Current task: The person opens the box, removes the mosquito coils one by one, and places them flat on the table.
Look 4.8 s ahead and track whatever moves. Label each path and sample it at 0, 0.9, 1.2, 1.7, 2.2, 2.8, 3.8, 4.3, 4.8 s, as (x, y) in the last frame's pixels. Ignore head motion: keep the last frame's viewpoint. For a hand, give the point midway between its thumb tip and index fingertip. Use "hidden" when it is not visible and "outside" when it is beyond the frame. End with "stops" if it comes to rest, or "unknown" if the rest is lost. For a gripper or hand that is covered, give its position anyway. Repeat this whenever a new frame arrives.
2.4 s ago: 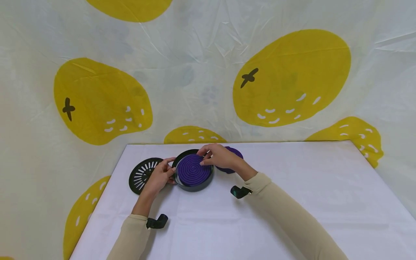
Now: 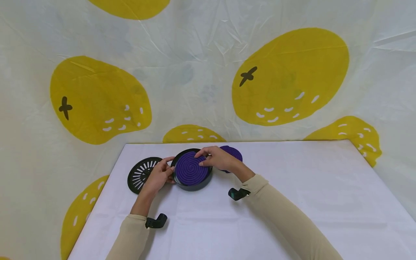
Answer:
purple mosquito coil: (192, 168) (192, 167) (193, 166) (197, 163) (204, 160) (212, 159) (226, 158) (232, 157) (236, 157)
right hand: (201, 162) (202, 162) (204, 161) (208, 157) (216, 154) (224, 152) (238, 151) (244, 151) (248, 151)

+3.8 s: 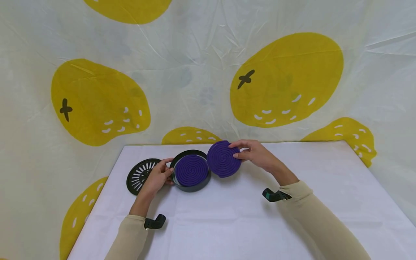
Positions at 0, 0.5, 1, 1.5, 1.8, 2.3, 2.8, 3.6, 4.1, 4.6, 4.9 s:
purple mosquito coil: (224, 159) (230, 158) (234, 158) (238, 158) (239, 158) (242, 158) (244, 157) (249, 157) (252, 156) (254, 155) (256, 155)
right hand: (236, 152) (242, 152) (246, 152) (250, 152) (251, 152) (254, 152) (256, 151) (261, 149) (264, 148) (267, 148) (268, 147)

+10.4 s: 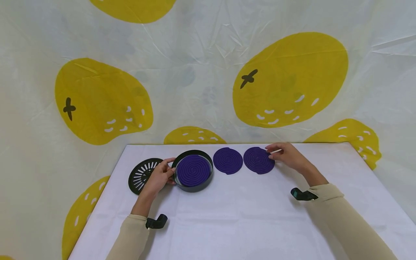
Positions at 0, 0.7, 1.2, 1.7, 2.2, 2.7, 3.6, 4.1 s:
right hand: (272, 153) (266, 154) (259, 154) (252, 155) (243, 155) (237, 157) (226, 159) (219, 160)

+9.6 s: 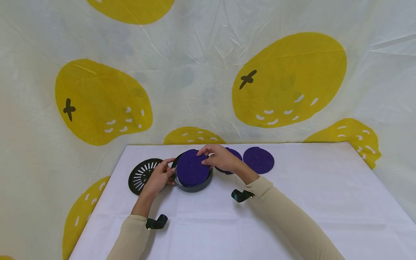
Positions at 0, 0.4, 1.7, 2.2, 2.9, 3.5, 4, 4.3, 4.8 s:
purple mosquito coil: (193, 167) (196, 164) (217, 158) (225, 157) (236, 155) (242, 154) (246, 153) (251, 153) (259, 153)
right hand: (204, 160) (208, 158) (228, 151) (236, 149) (247, 147) (254, 146) (259, 145) (264, 145) (271, 145)

